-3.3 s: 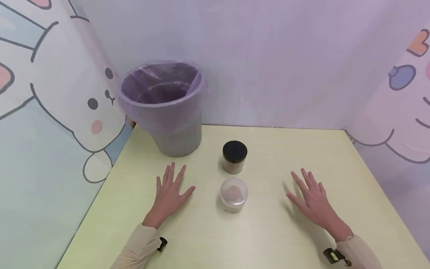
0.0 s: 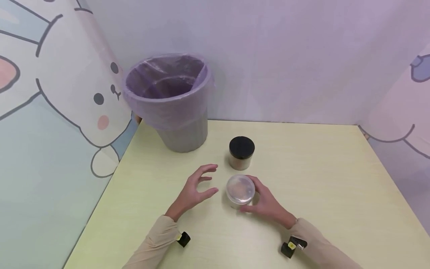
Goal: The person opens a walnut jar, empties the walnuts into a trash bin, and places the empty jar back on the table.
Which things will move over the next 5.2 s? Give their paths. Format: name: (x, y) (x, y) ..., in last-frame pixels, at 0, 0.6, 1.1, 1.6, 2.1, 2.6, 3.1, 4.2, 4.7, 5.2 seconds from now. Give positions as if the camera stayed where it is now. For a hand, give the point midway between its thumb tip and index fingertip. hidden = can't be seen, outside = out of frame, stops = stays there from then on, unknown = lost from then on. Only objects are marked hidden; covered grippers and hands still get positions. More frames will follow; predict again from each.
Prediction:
clear round jar lid: (241, 188) (237, 188) (236, 189) (232, 195) (230, 195) (228, 192) (229, 194) (229, 197) stops
left hand: (216, 180) (222, 181) (232, 187) (240, 199) (241, 199) (237, 191) (237, 200) (239, 206) (234, 211) (240, 198)

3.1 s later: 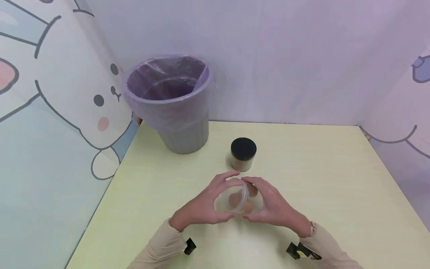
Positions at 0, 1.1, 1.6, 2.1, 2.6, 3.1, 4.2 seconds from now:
left hand: (240, 203) (242, 208) (238, 214) (243, 200) (239, 210) (242, 203) (243, 205)

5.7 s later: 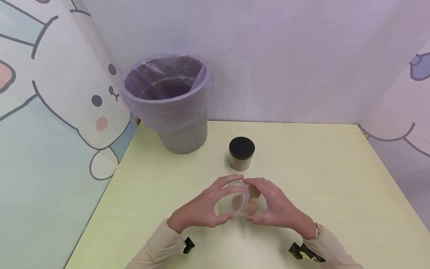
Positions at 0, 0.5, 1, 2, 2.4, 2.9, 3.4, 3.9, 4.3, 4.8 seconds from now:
clear plastic jar with walnuts: (248, 199) (249, 200) (250, 199) (251, 196) (252, 195) (253, 194) (254, 191) (255, 188) (256, 185) (258, 181)
clear round jar lid: (232, 198) (233, 200) (229, 198) (216, 193) (213, 191) (210, 191) (208, 192) (207, 193) stops
left hand: (240, 207) (241, 207) (239, 200) (225, 194) (222, 192) (219, 192) (217, 193) (215, 195) stops
right hand: (247, 202) (248, 204) (248, 203) (251, 200) (252, 198) (254, 197) (256, 194) (257, 192) (257, 188) (259, 184)

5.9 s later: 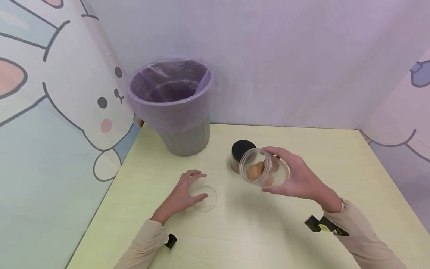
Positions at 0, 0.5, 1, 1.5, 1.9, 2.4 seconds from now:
clear plastic jar with walnuts: (264, 169) (265, 162) (266, 154) (266, 147) (269, 140) (267, 129)
left hand: (206, 188) (191, 168) (177, 154) (156, 138) (138, 122) (128, 107)
right hand: (265, 172) (266, 164) (267, 157) (267, 149) (272, 142) (269, 130)

